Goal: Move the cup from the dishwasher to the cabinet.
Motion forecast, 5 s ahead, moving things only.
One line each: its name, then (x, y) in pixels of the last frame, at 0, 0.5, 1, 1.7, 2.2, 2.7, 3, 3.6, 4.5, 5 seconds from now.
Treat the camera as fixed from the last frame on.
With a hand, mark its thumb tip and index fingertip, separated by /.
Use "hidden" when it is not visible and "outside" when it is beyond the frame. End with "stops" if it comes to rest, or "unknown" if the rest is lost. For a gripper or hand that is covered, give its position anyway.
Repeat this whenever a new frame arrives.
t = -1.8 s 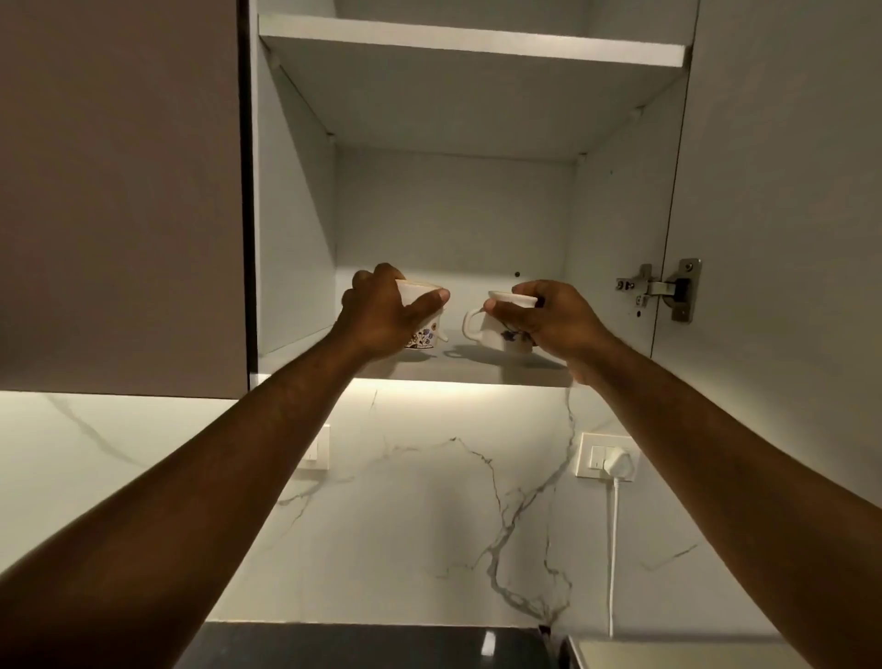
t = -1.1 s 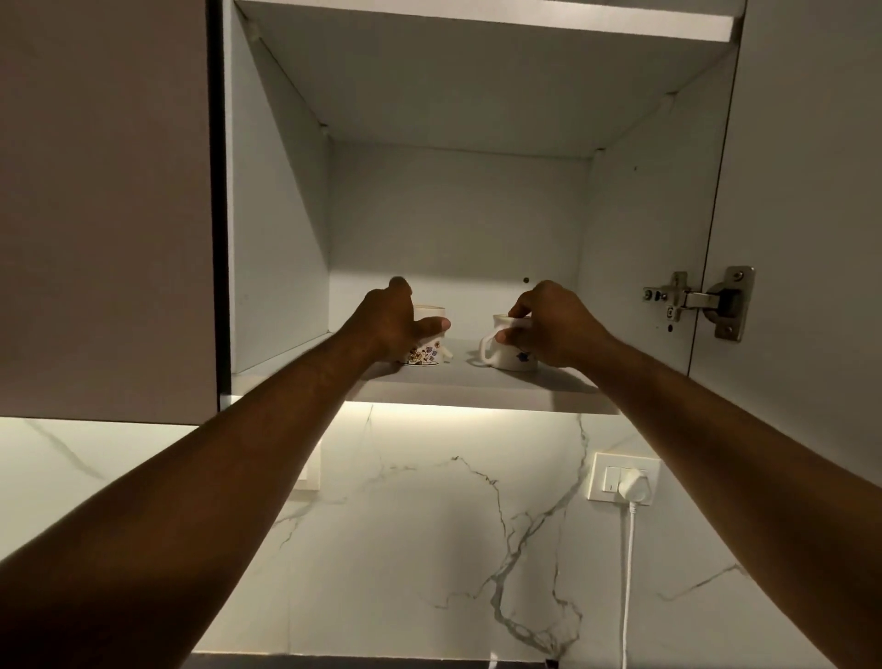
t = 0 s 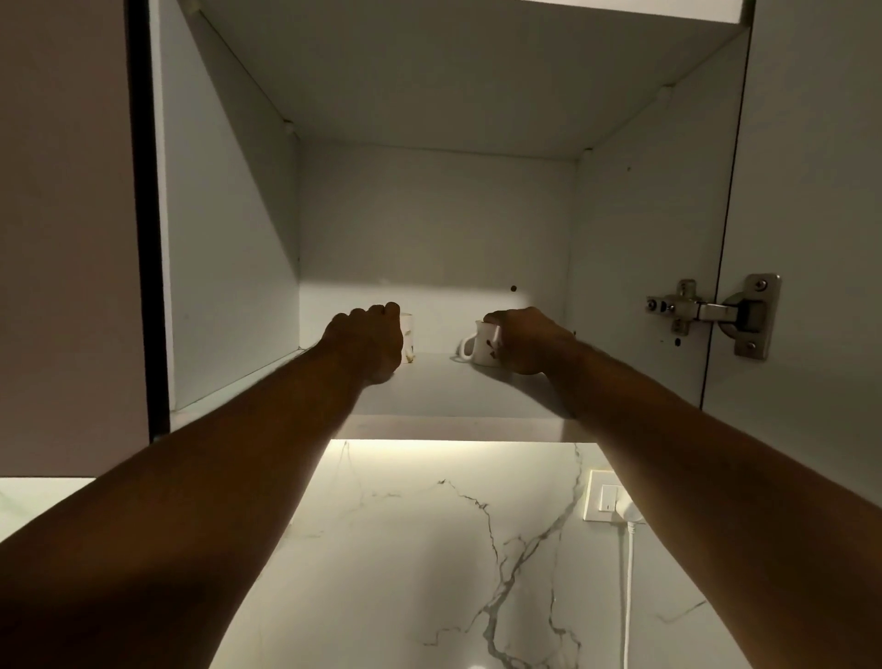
left hand: (383, 348)/(382, 317) (407, 334)/(384, 292) (365, 390)/(319, 339) outside unknown
right hand: (495, 353)/(488, 336) (496, 366)/(521, 295) (515, 379)/(542, 336) outside unknown

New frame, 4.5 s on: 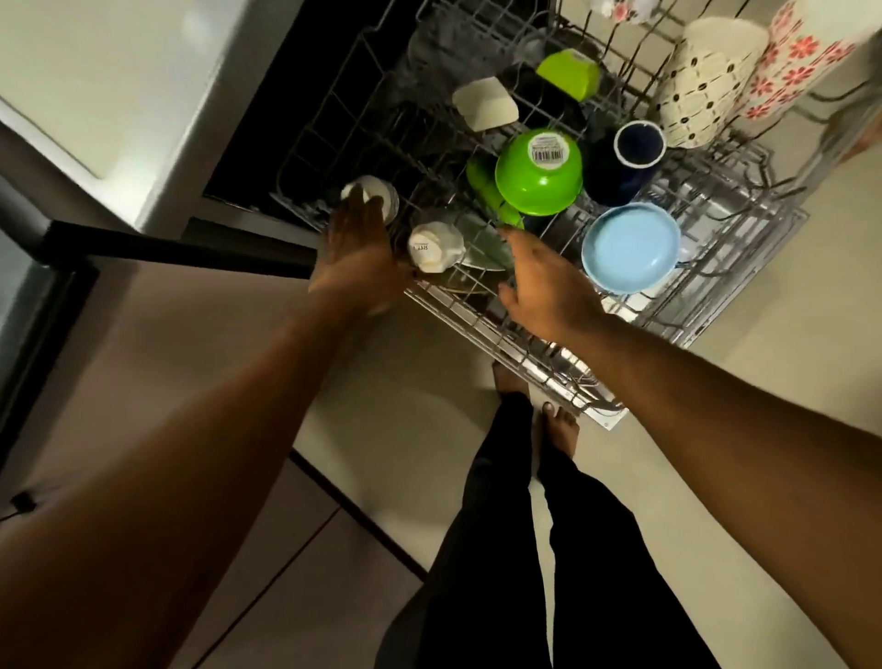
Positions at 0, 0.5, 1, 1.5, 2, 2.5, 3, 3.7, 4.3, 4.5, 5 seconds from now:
white cup with dark patterned band: (373, 199) (385, 204) (410, 200) (457, 261) (325, 497) outside hidden hidden hidden hidden hidden
rounded white cup with orange motif: (436, 247) (429, 244) (472, 253) (567, 283) (562, 475) outside hidden hidden hidden hidden hidden
left hand: (407, 255)/(373, 189) (392, 242)/(380, 194) (423, 232)/(400, 174) (473, 296)/(433, 223) (365, 553)/(330, 415) outside unknown
right hand: (504, 285)/(504, 229) (450, 270)/(430, 213) (464, 292)/(479, 226) (528, 314)/(584, 250) (507, 533)/(550, 371) outside unknown

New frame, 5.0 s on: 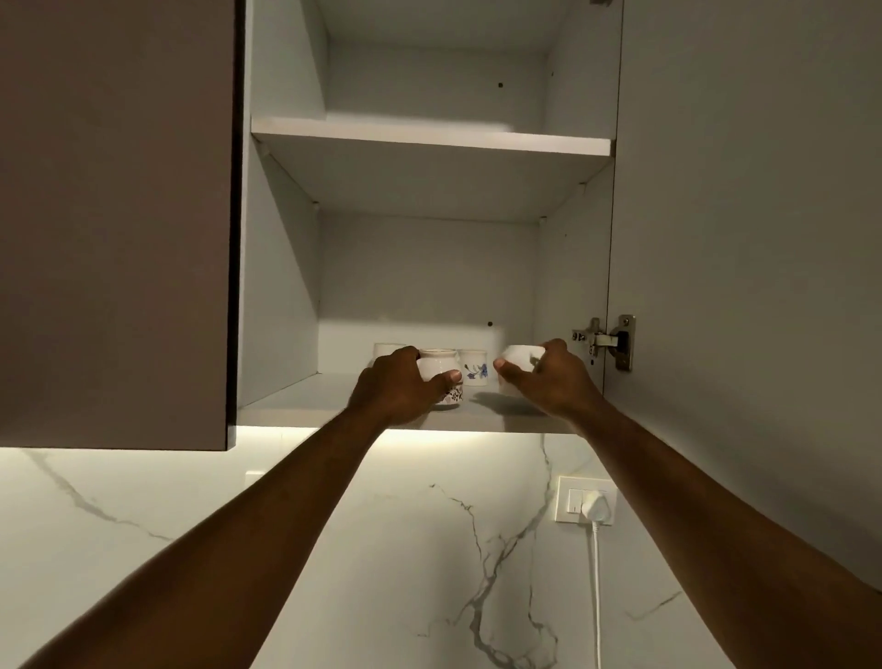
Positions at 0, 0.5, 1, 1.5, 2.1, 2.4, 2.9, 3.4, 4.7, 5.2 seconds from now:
left hand: (457, 370)/(424, 361) (462, 377)/(425, 363) (469, 394)/(432, 374) (449, 394)/(436, 352) (456, 414)/(428, 366) (434, 462)/(408, 398) outside unknown
right hand: (496, 358)/(537, 348) (496, 373)/(540, 361) (493, 385)/(537, 354) (500, 390)/(522, 358) (514, 373)/(538, 339) (498, 404)/(527, 361) outside/(601, 657) outside unknown

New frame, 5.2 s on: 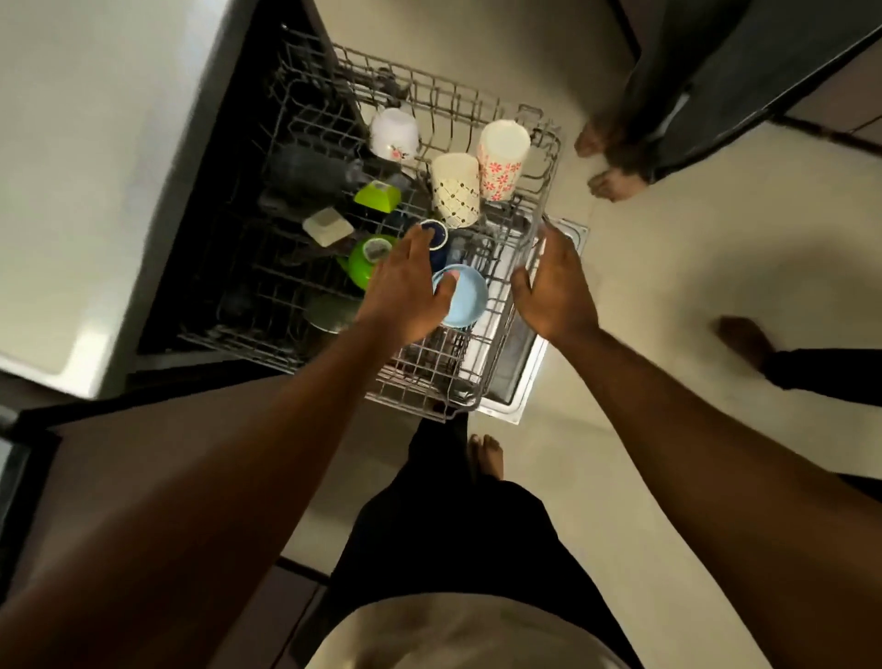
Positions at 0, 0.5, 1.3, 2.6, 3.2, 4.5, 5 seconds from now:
cream mug with black diamond pattern: (456, 189) (456, 189) (456, 175) (444, 341) outside hidden hidden
white mug with red flower pattern: (502, 160) (502, 160) (509, 150) (560, 318) (479, 649) hidden hidden
left hand: (452, 273)/(423, 229) (457, 202)/(429, 169) (477, 182)/(434, 152) (467, 320)/(443, 297) outside unknown
right hand: (517, 269)/(544, 226) (498, 179)/(532, 139) (486, 161)/(527, 129) (561, 280)/(544, 270) outside/(430, 581) unknown

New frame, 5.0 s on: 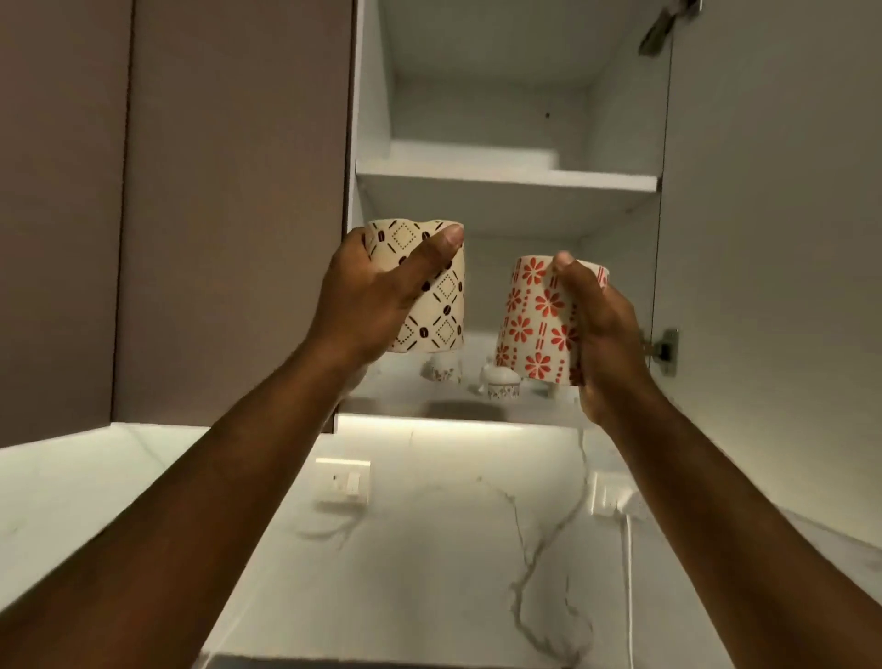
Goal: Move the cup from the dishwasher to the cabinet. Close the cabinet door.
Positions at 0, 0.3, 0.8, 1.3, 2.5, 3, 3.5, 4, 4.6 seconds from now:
cream mug with black diamond pattern: (419, 286) (439, 138) (469, 95) (486, 118) (484, 139) (486, 138) stops
white mug with red flower pattern: (549, 320) (553, 180) (563, 98) (557, 126) (541, 140) (541, 141) (556, 143) stops
left hand: (454, 231)/(419, 243) (483, 81)/(437, 102) (503, 47)/(447, 51) (531, 66)/(478, 88) (496, 154)/(467, 141) (498, 153)/(464, 135) (509, 139)/(463, 87) (670, 146)/(600, 98) outside
right hand: (558, 265)/(539, 276) (557, 119)/(548, 139) (560, 39)/(562, 68) (544, 78)/(551, 105) (522, 134)/(542, 147) (525, 140)/(546, 145) (595, 122)/(642, 94) (760, 5)/outside outside

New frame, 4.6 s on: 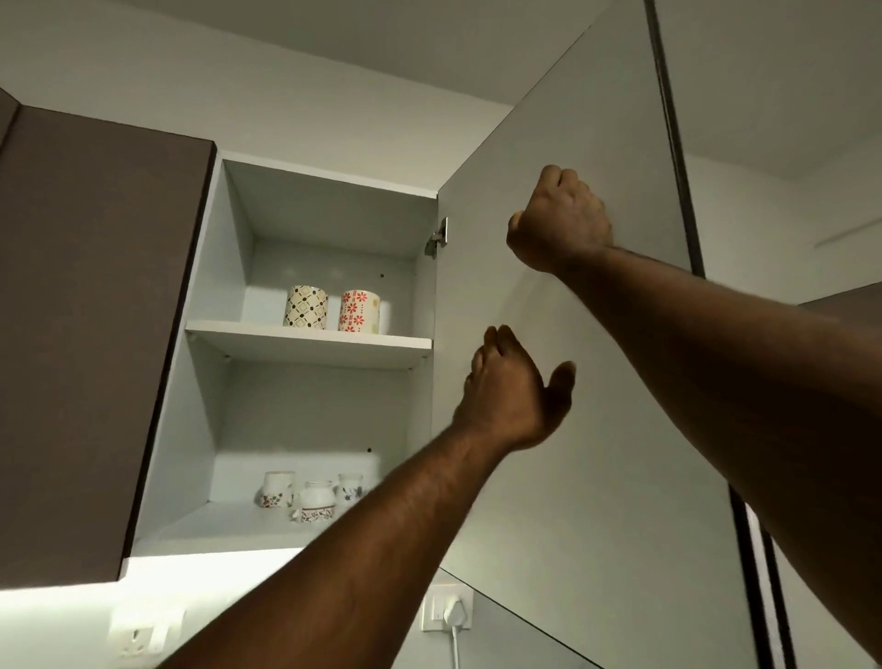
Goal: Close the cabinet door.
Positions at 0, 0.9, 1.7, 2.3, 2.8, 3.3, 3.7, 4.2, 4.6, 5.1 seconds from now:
brown cabinet door with white inner face: (586, 345) (513, 342) (469, 357) (379, 367) (345, 357) (347, 363) (343, 359) (317, 359) (267, 377) (267, 377)
left hand: (570, 362)/(501, 319) (710, 381)/(620, 308) (523, 367)/(499, 301) (228, 345)/(223, 322) (153, 380)/(117, 332) (169, 425)/(156, 373) (179, 426)/(169, 381) (176, 434)/(168, 387) outside outside
right hand: (528, 207)/(546, 182) (645, 166)/(676, 147) (480, 117)/(511, 81) (208, 162)/(264, 129) (207, 287)/(221, 241) (203, 336)/(223, 293) (208, 346)/(229, 309) (203, 350)/(224, 316) (70, 410)/(89, 371) outside

